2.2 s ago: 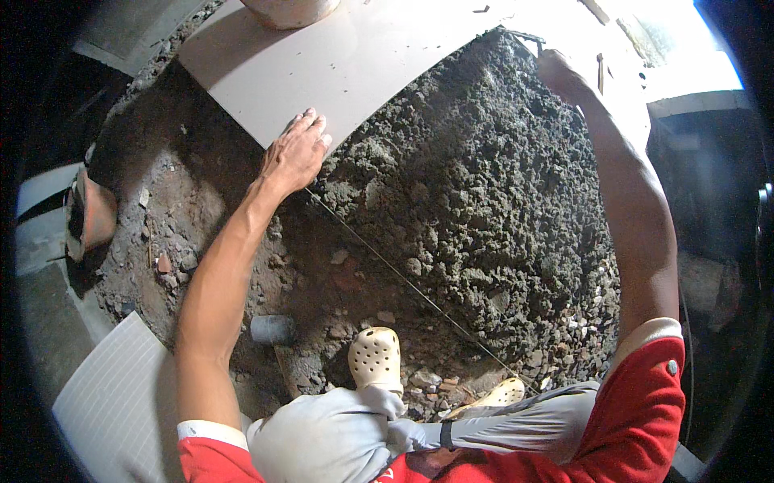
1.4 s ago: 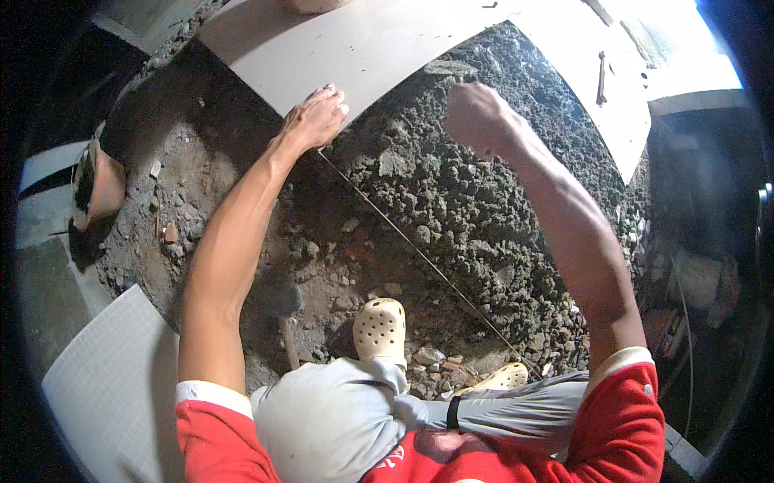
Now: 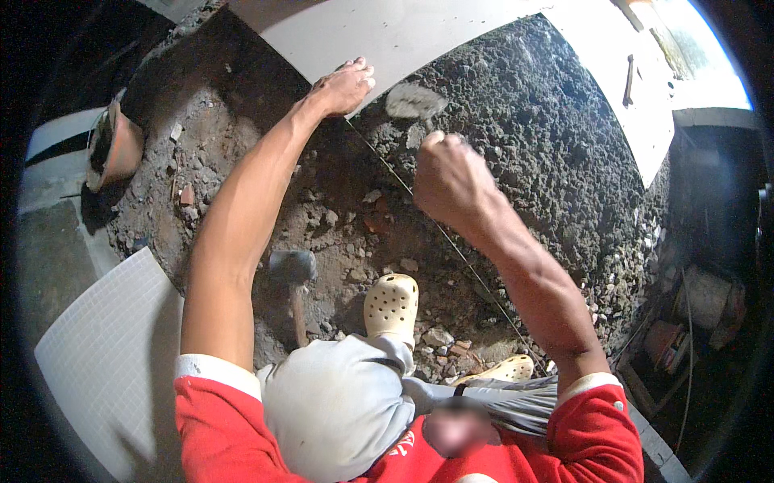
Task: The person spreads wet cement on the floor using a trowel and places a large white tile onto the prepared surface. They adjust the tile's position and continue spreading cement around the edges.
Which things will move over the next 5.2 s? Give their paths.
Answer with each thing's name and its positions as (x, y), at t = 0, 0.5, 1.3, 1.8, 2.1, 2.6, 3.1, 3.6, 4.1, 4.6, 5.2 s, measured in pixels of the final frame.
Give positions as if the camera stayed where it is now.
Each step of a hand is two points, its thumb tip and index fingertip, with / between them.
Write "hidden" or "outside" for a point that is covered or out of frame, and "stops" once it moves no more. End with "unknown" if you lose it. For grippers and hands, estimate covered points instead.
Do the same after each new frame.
metal trowel: (418, 106) (450, 114) (502, 106) (452, 140) (421, 103) (483, 95) (571, 215) (550, 237) (549, 260) (569, 293) (547, 315)
left hand: (367, 82)/(367, 69) (366, 88)/(365, 76) (356, 100)/(356, 84) (354, 94)/(356, 77) (344, 95)/(360, 76) (337, 95)/(360, 74) (344, 102)/(357, 85) (373, 201)/(384, 179) (443, 253)/(442, 232) (479, 321)/(462, 295) (460, 304)/(456, 292)
right hand: (432, 171)/(439, 160) (494, 169)/(483, 152) (520, 155)/(521, 146) (498, 188)/(494, 168) (487, 138)/(476, 121) (532, 146)/(519, 124) (603, 256)/(601, 238) (580, 273)/(580, 256) (575, 297)/(578, 281) (593, 319)/(594, 308) (564, 341)/(563, 352)

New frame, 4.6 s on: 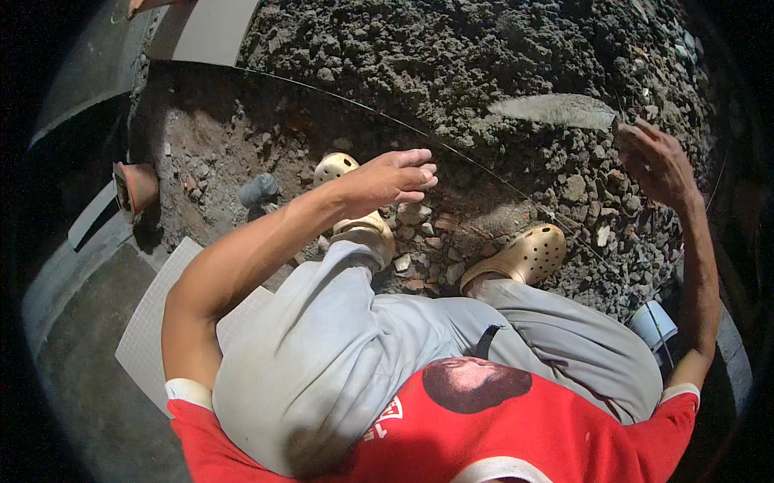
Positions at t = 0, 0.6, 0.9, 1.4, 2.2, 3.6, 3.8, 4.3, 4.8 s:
metal trowel: (568, 112) (519, 141) (390, 78) (581, 60) outside (646, 5) outside hidden hidden
left hand: (428, 176)/(422, 156) (402, 164)/(411, 154) (396, 163)/(409, 155) (369, 147)/(383, 136) (357, 148)/(373, 137) (338, 143)/(354, 132) (335, 145)/(350, 133) (316, 154)/(331, 144) (289, 160)/(304, 150)
right hand: (625, 147)/(619, 127) (563, 178)/(576, 200) (430, 125)/(444, 134) (598, 107)/(596, 129) (629, 15)/(631, 38) (664, 19)/(681, 45) outside unknown

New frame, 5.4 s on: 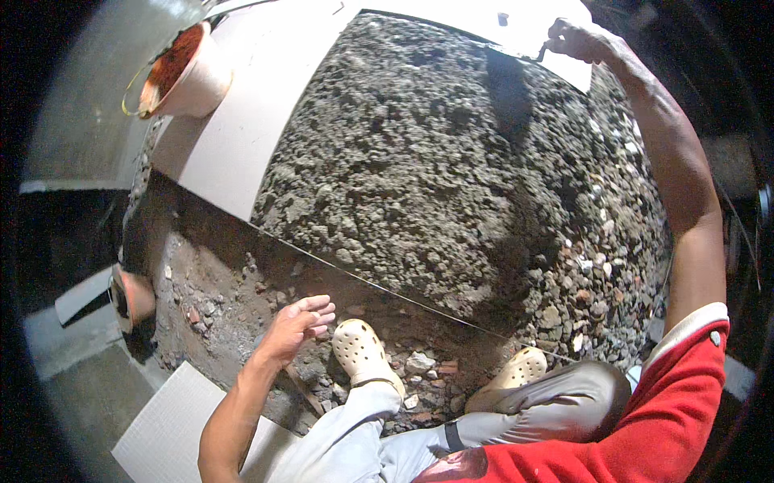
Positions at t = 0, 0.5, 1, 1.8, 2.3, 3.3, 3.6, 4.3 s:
metal trowel: (516, 54) (604, 113) (496, 64) (474, 119) (436, 106) (519, 304) (521, 310) (578, 215)
left hand: (317, 316)/(325, 300) (336, 316)/(343, 298) (342, 316)/(349, 300) (332, 320)/(338, 302) (343, 319)/(349, 303) (344, 312)/(348, 293) (343, 311)/(348, 292) (338, 309)/(346, 291)
right hand: (550, 37)/(553, 36) (637, 115)/(644, 117) (535, 73)/(539, 63) (525, 131)/(526, 114) (497, 114)/(491, 98) (587, 307)/(573, 287) (586, 322)/(575, 300) (615, 260)/(617, 237)

